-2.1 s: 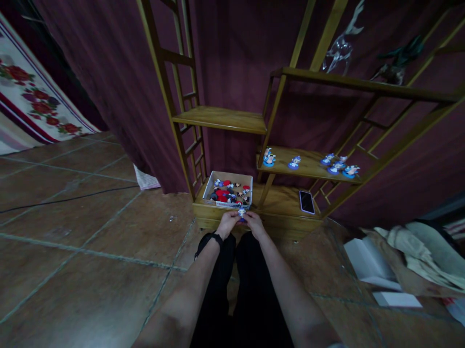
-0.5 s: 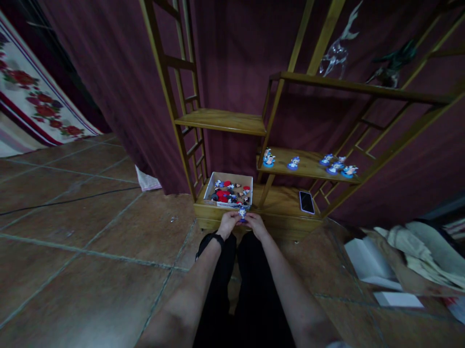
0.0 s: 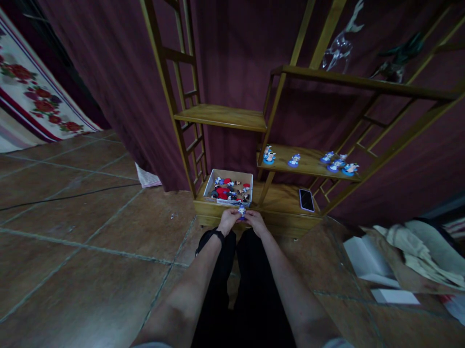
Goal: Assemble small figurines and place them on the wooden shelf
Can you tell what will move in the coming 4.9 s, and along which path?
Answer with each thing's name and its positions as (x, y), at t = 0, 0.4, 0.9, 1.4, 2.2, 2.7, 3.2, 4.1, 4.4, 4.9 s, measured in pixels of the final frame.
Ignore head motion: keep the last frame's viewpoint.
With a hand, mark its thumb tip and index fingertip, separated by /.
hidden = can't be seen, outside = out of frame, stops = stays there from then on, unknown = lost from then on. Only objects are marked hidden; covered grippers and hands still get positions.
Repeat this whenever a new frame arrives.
right hand: (243, 214)/(242, 215) (242, 214)/(242, 215) (243, 213)/(243, 213) (242, 215)/(242, 215) (242, 214)/(242, 214) (244, 213)/(242, 212) (245, 216)/(242, 212) (248, 206)/(245, 209) stops

